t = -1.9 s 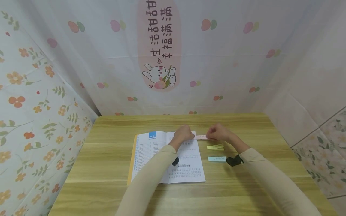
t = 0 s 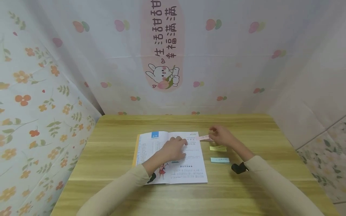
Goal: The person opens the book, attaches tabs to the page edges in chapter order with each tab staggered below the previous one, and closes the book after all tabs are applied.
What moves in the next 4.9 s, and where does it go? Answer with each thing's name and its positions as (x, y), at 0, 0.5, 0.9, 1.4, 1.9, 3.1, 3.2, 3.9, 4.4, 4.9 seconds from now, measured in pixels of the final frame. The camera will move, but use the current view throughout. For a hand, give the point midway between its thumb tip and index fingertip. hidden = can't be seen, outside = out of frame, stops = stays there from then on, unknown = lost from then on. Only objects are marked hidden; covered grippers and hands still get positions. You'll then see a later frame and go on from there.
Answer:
single pink sticky tab: (204, 137) (205, 137) (205, 137) (205, 137) (205, 137) (205, 137) (205, 134) (196, 129) (190, 125) (190, 126)
left hand: (188, 151) (189, 171) (190, 175) (190, 175) (189, 175) (185, 172) (184, 171) unknown
right hand: (212, 133) (214, 138) (216, 143) (219, 147) (221, 149) (219, 149) (219, 149) (209, 147) (197, 140) (194, 135)

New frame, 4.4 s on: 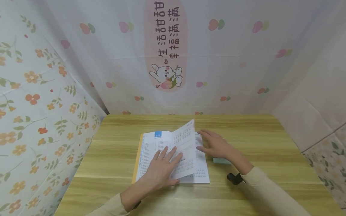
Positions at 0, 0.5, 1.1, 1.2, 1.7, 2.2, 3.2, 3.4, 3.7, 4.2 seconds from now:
single pink sticky tab: (193, 125) (193, 126) (181, 121) (183, 120) (177, 120) (168, 120) (154, 123) (150, 125) (147, 127) (146, 132)
right hand: (199, 140) (197, 135) (191, 132) (190, 132) (186, 134) (178, 138) (186, 140) (189, 139) (193, 139) (198, 140)

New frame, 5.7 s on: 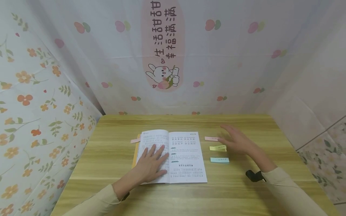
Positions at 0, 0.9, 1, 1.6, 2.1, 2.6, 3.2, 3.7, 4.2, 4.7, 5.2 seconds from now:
right hand: (222, 133) (223, 136) (223, 136) (223, 137) (223, 140) (223, 148) (222, 150) (223, 151) (223, 150) stops

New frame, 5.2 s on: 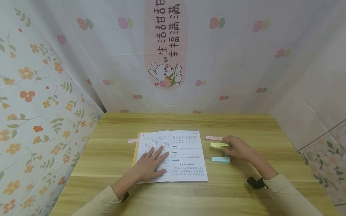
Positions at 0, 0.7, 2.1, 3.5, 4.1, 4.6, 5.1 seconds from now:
yellow sticky tab pad: (219, 145) (217, 144) (211, 143) (192, 148) (186, 151) (183, 154) (182, 155)
right hand: (225, 147) (223, 147) (215, 147) (197, 151) (191, 155) (188, 158) (189, 157)

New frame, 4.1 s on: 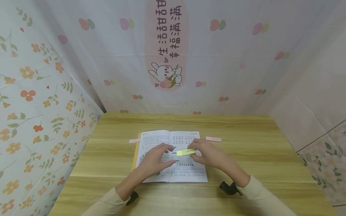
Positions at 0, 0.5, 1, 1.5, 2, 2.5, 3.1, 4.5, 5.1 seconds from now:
yellow sticky tab pad: (186, 152) (183, 155) (182, 156) (183, 158) (184, 158) (187, 155) (203, 149) (214, 151) (213, 154)
single yellow sticky tab: hidden hidden hidden (184, 157) (186, 155) (207, 141) (220, 135) (230, 136) (228, 138)
left hand: (177, 157) (179, 159) (180, 159) (180, 161) (182, 160) (187, 156) (204, 150) (213, 151) (209, 151)
right hand: (191, 155) (188, 158) (189, 158) (189, 158) (193, 155) (215, 142) (228, 137) (237, 137) (236, 139)

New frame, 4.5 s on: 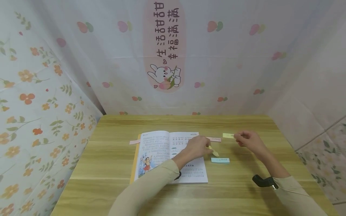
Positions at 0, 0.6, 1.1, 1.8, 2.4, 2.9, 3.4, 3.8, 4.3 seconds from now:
single yellow sticky tab: (229, 136) (227, 138) (221, 142) (206, 145) (205, 148) (204, 148) (202, 146) (203, 144) (203, 143)
left hand: (213, 151) (208, 151) (195, 149) (201, 147) (200, 149) (200, 150) (199, 147) (199, 145) (198, 144)
right hand: (237, 137) (235, 139) (229, 143) (214, 146) (210, 148) (210, 149) (210, 148) (211, 146) (211, 144)

